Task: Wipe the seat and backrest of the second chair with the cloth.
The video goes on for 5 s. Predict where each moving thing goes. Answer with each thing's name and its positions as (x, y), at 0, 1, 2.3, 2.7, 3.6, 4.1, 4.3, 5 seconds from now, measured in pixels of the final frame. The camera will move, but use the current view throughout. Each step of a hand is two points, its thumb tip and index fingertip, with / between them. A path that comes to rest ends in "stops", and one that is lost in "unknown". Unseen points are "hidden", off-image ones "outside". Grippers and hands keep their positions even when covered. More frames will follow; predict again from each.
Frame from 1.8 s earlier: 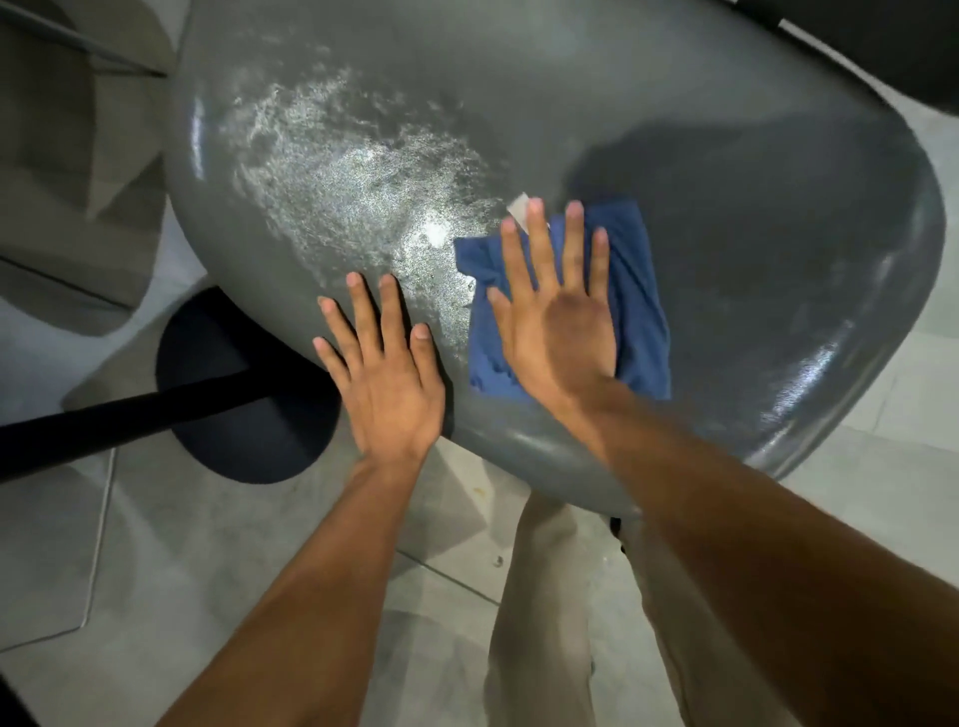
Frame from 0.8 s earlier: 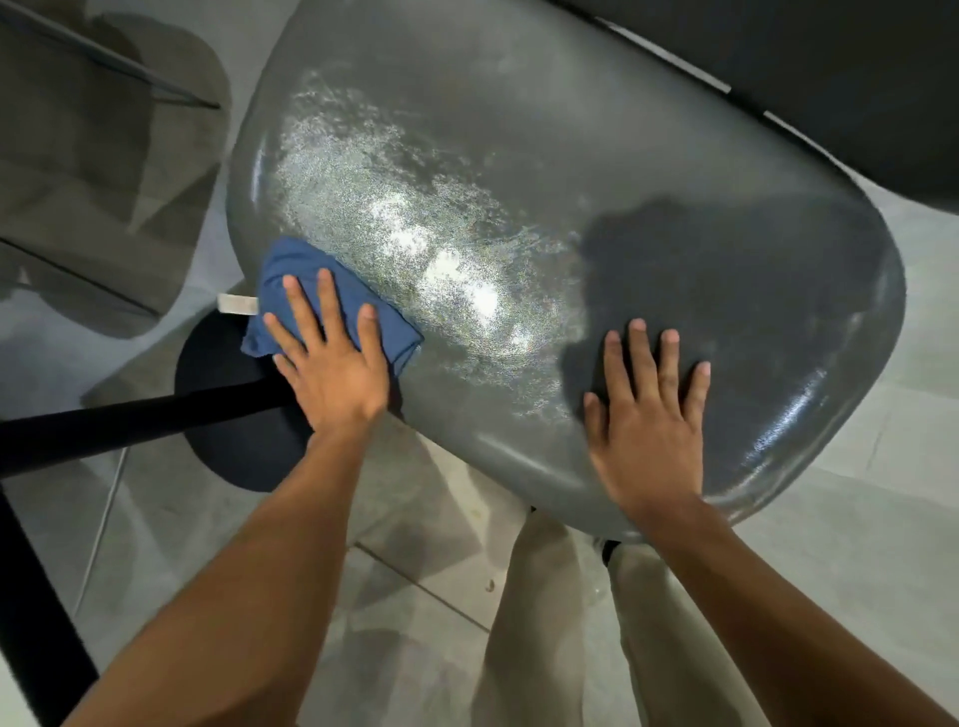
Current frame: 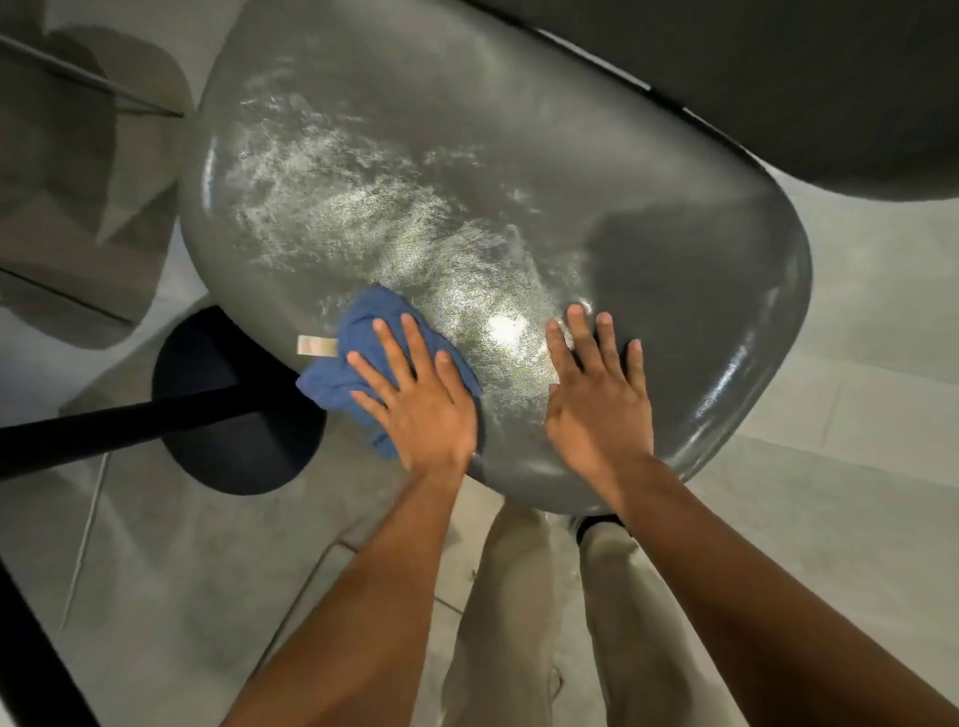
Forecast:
blue cloth with white tag: (385, 370) (466, 371) (622, 380) (637, 391) (647, 467) hidden hidden hidden
left hand: (438, 354)/(402, 322) (485, 389)/(483, 337) (676, 430)/(692, 384) (615, 356)/(624, 297) (528, 482)/(535, 446) unknown
right hand: (560, 383)/(561, 311) (650, 416)/(659, 350) (728, 403)/(730, 358) (690, 362)/(717, 315) (784, 529)/(762, 426) unknown

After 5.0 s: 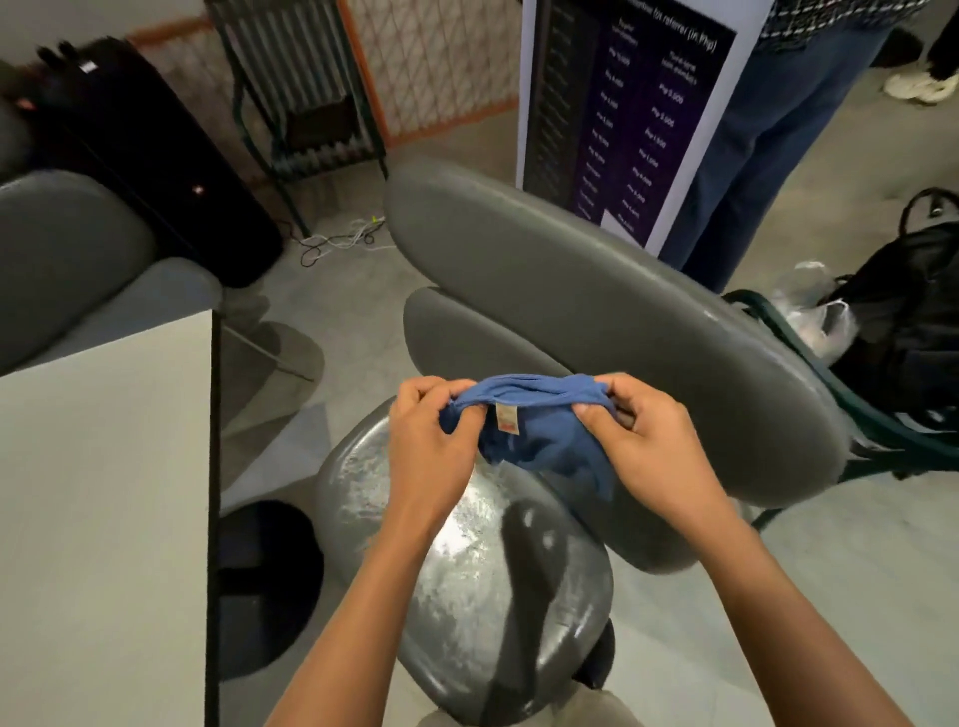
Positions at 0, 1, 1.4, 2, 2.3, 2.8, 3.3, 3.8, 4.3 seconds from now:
blue cloth with white tag: (536, 420) (589, 247) (573, 236) (519, 223) (426, 198) (433, 248) (452, 272) (516, 226) (568, 257)
left hand: (477, 400)/(487, 396) (600, 252)/(570, 230) (607, 231)/(584, 199) (548, 238)/(535, 203) (429, 190)/(412, 170) (418, 246)/(399, 252) (452, 279)/(440, 279) (550, 246)/(527, 210) (585, 271)/(580, 229)
right hand: (583, 403)/(571, 396) (641, 216)/(644, 243) (632, 207)/(644, 214) (594, 278)/(633, 241) (580, 280)/(626, 241) (595, 284)/(643, 241) (597, 284)/(643, 243) (606, 288)/(633, 229) (687, 347)/(728, 292)

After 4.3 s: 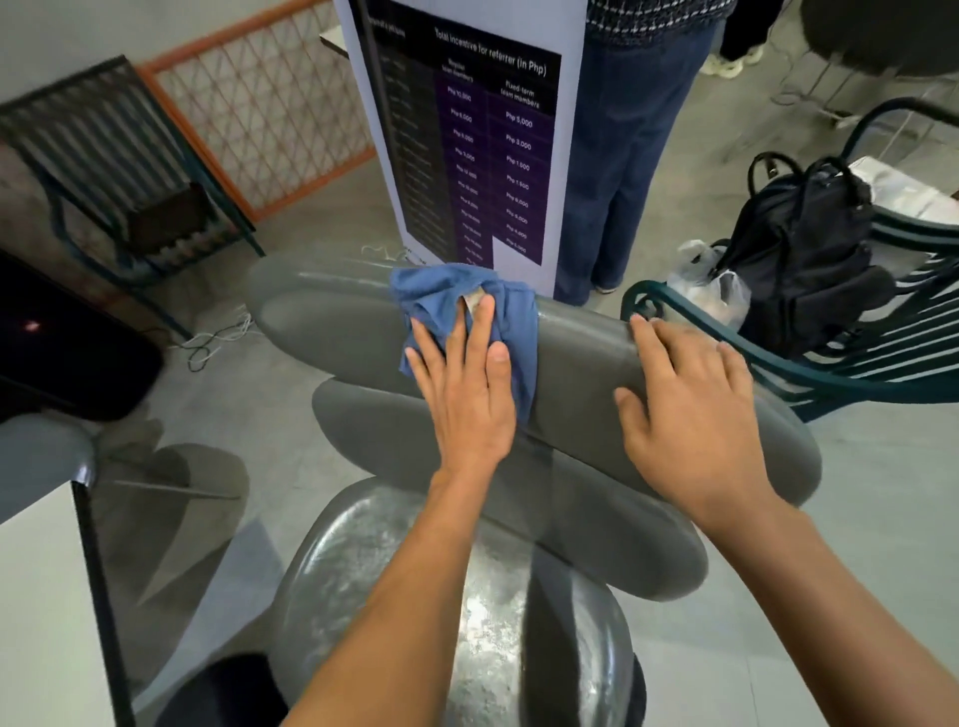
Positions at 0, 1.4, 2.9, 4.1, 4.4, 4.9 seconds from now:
blue cloth with white tag: (470, 327) (525, 337) (714, 429) (587, 442) (635, 398) (633, 397)
left hand: (493, 339)/(473, 293) (450, 307)/(449, 265) stops
right hand: (626, 392)/(646, 322) (533, 334)/(569, 293) (705, 453)/(788, 476) (588, 435)/(596, 425) (595, 386)/(684, 398) (585, 415)/(593, 363)

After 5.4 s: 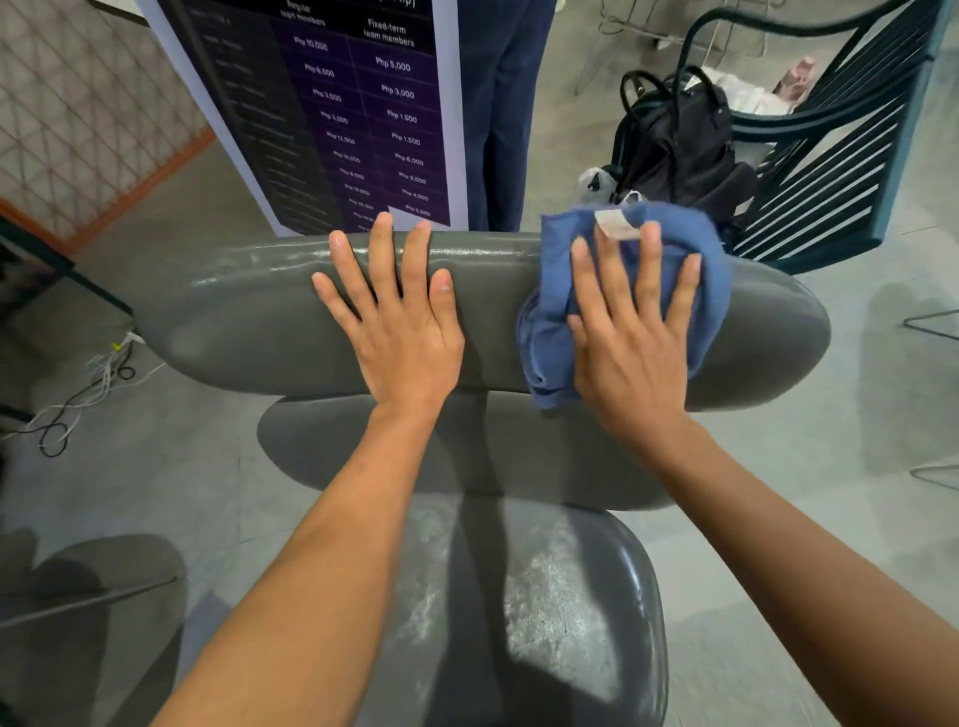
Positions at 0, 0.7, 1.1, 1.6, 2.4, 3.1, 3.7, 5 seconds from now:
blue cloth with white tag: (622, 294) (583, 311) (573, 371) (574, 339) (597, 413) (436, 471) (421, 434) (301, 436)
left hand: (431, 272)/(411, 226) (428, 272)/(406, 226) (430, 276)/(404, 226) (481, 396)/(455, 358) (576, 415)/(570, 413) (404, 461)/(394, 460) (398, 445)/(408, 456) (316, 447)/(284, 446)
right hand: (586, 309)/(592, 238) (551, 320)/(543, 271) (569, 390)/(528, 344) (568, 356)/(542, 325) (636, 412)/(631, 395) (469, 447)/(463, 447) (442, 408)/(438, 405) (494, 448)/(474, 399)

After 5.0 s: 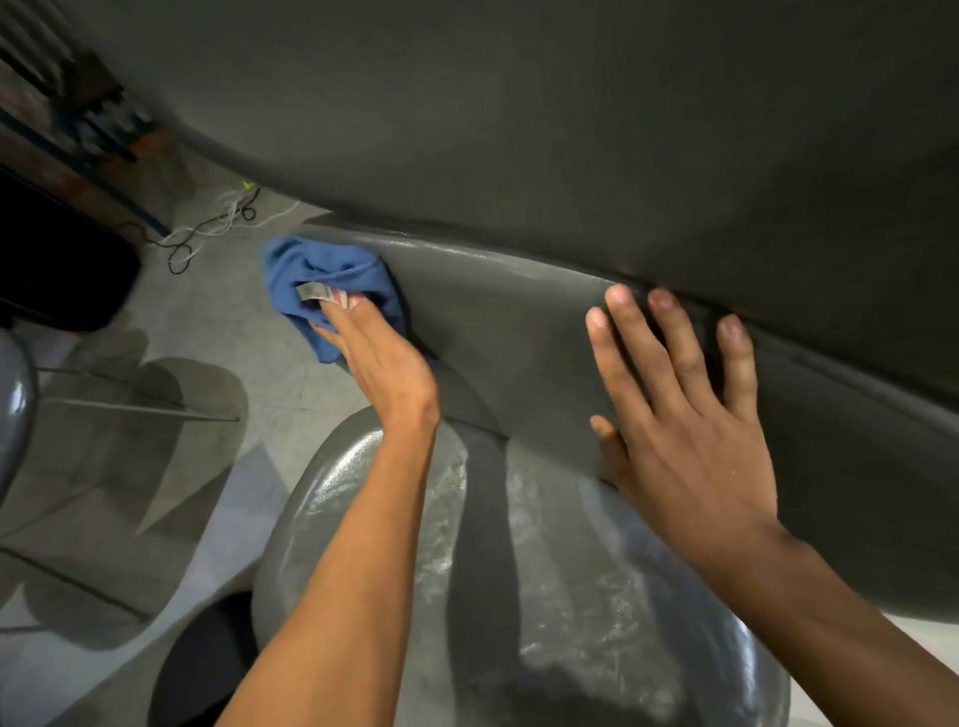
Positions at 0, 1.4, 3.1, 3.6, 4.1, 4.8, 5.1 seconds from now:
blue cloth with white tag: (333, 289) (336, 309) hidden (728, 374) (628, 458) (885, 444) (888, 455)
right hand: (616, 405)/(617, 300) (650, 408)/(612, 306) (853, 505)/(927, 420) (897, 509)/outside (912, 539)/outside (847, 544)/(848, 569) (918, 501)/(953, 502)

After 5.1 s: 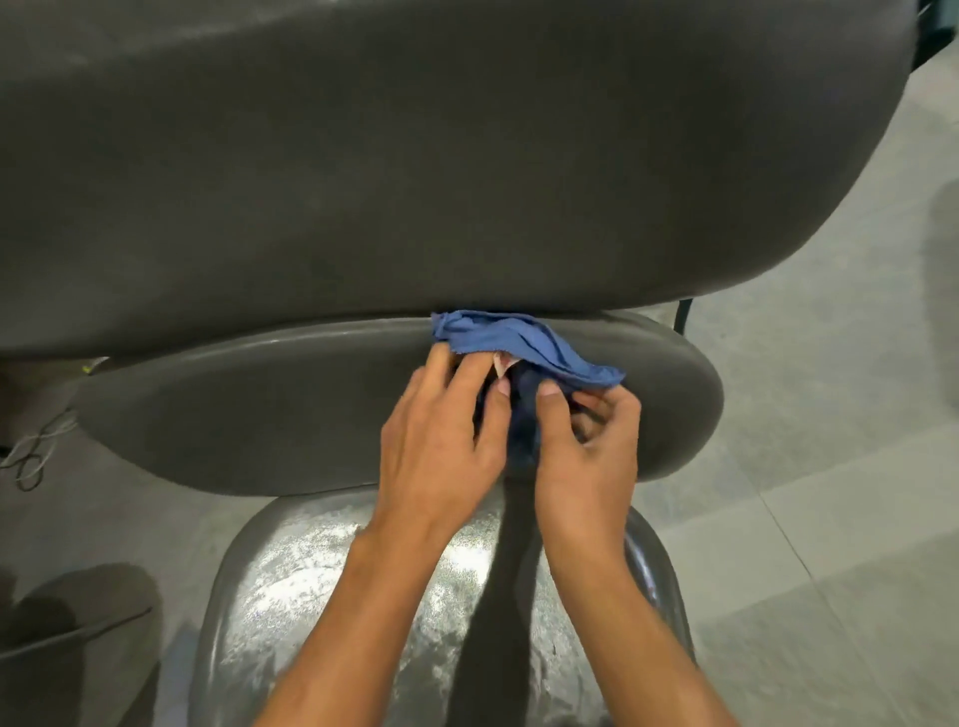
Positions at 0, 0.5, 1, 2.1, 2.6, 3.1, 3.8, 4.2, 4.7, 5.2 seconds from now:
blue cloth with white tag: (524, 360) (523, 380) (582, 365) (669, 400) (671, 456) (623, 434) (640, 436) (529, 451) (474, 455) (559, 476)
left hand: (498, 380)/(501, 367) (490, 412)/(486, 368) (532, 454)/(535, 392) (439, 370)/(365, 321) (475, 414)/(410, 363) (468, 448)/(423, 383) (465, 455)/(436, 398) (448, 460)/(425, 414) (405, 446)/(378, 400) (421, 462)/(388, 411)
right hand: (547, 379)/(575, 371) (588, 369)/(601, 373) (573, 355)/(615, 338) (702, 397)/(707, 372) (695, 457)/(698, 444) (629, 439)/(609, 416) (630, 443)/(652, 407) (545, 454)/(541, 445) (488, 448)/(486, 444) (585, 477)/(575, 466)

